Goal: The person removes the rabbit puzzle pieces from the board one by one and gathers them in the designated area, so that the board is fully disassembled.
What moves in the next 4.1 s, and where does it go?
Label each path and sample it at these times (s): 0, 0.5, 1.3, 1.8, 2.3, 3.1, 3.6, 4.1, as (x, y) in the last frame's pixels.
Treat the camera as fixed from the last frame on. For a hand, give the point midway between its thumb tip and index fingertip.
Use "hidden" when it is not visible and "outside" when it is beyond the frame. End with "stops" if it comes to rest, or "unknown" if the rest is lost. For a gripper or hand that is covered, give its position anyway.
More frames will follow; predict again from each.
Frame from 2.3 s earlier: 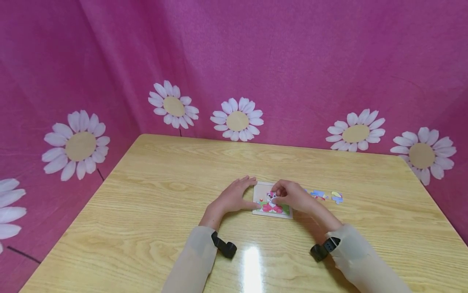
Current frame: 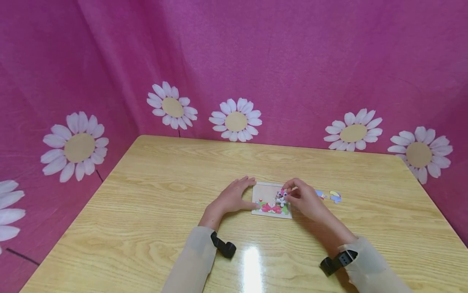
puzzle piece with rabbit face: (282, 197) (296, 200) (314, 205) (320, 205) (320, 207) hidden hidden hidden
right hand: (285, 191) (297, 193) (316, 198) (322, 200) (322, 201) (309, 198) (287, 195) (282, 196)

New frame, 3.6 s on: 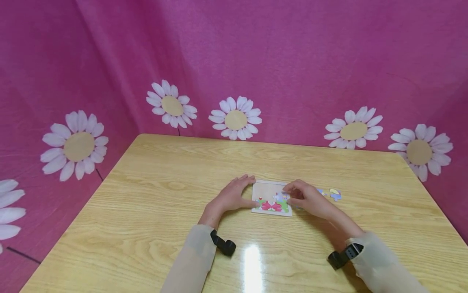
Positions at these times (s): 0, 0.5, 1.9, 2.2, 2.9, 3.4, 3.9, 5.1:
pale blue puzzle piece: (281, 198) (281, 198) (281, 197) (281, 197) (279, 197) (283, 197) (296, 199) (326, 204)
right hand: (287, 194) (282, 194) (282, 194) (282, 194) (282, 193) (286, 191) (298, 192) (327, 198)

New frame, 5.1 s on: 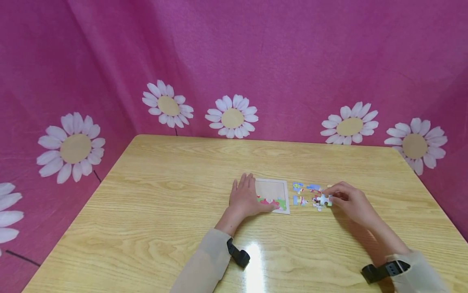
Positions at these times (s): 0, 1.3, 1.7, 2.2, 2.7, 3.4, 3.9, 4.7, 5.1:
pale blue puzzle piece: (323, 200) (335, 203) stops
right hand: (324, 194) (333, 198) (333, 197) (325, 195) (296, 194) (264, 197) (262, 197) (262, 194) (270, 194)

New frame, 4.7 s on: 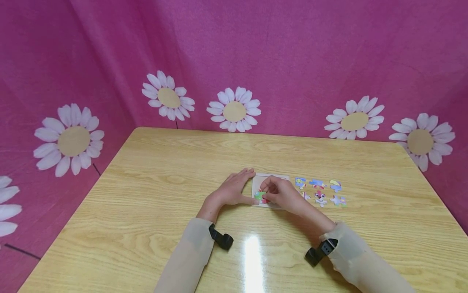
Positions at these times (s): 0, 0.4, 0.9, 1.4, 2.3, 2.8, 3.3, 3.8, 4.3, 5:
green puzzle piece with small flower: (260, 196) (268, 197) (282, 200) (296, 205) (304, 211) stops
right hand: (265, 190) (272, 190) (286, 193) (298, 198) (306, 203) (305, 205) (302, 203) (283, 198) (276, 196) (278, 194)

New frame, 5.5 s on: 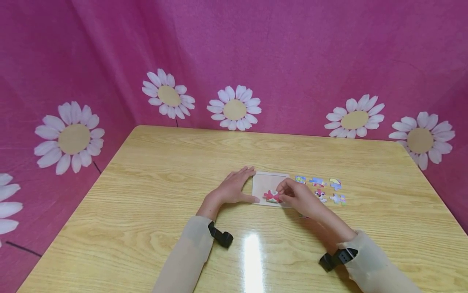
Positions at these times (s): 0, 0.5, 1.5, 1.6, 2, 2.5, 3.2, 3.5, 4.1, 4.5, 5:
pink-red puzzle piece: (271, 196) (285, 199) (318, 209) (320, 210) (321, 211) stops
right hand: (279, 192) (292, 195) (323, 204) (325, 205) (326, 207) (327, 207) (325, 205) (310, 200) (285, 193) stops

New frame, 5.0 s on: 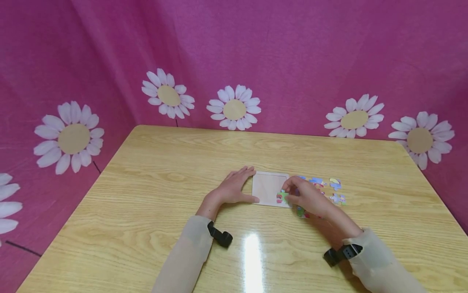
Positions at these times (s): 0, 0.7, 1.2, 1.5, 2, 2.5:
green puzzle piece with pink tab: (282, 197) (284, 196) (296, 198) (306, 200) (326, 205) (342, 211)
right hand: (285, 192) (287, 189) (300, 191) (310, 192) (329, 197) (343, 202)

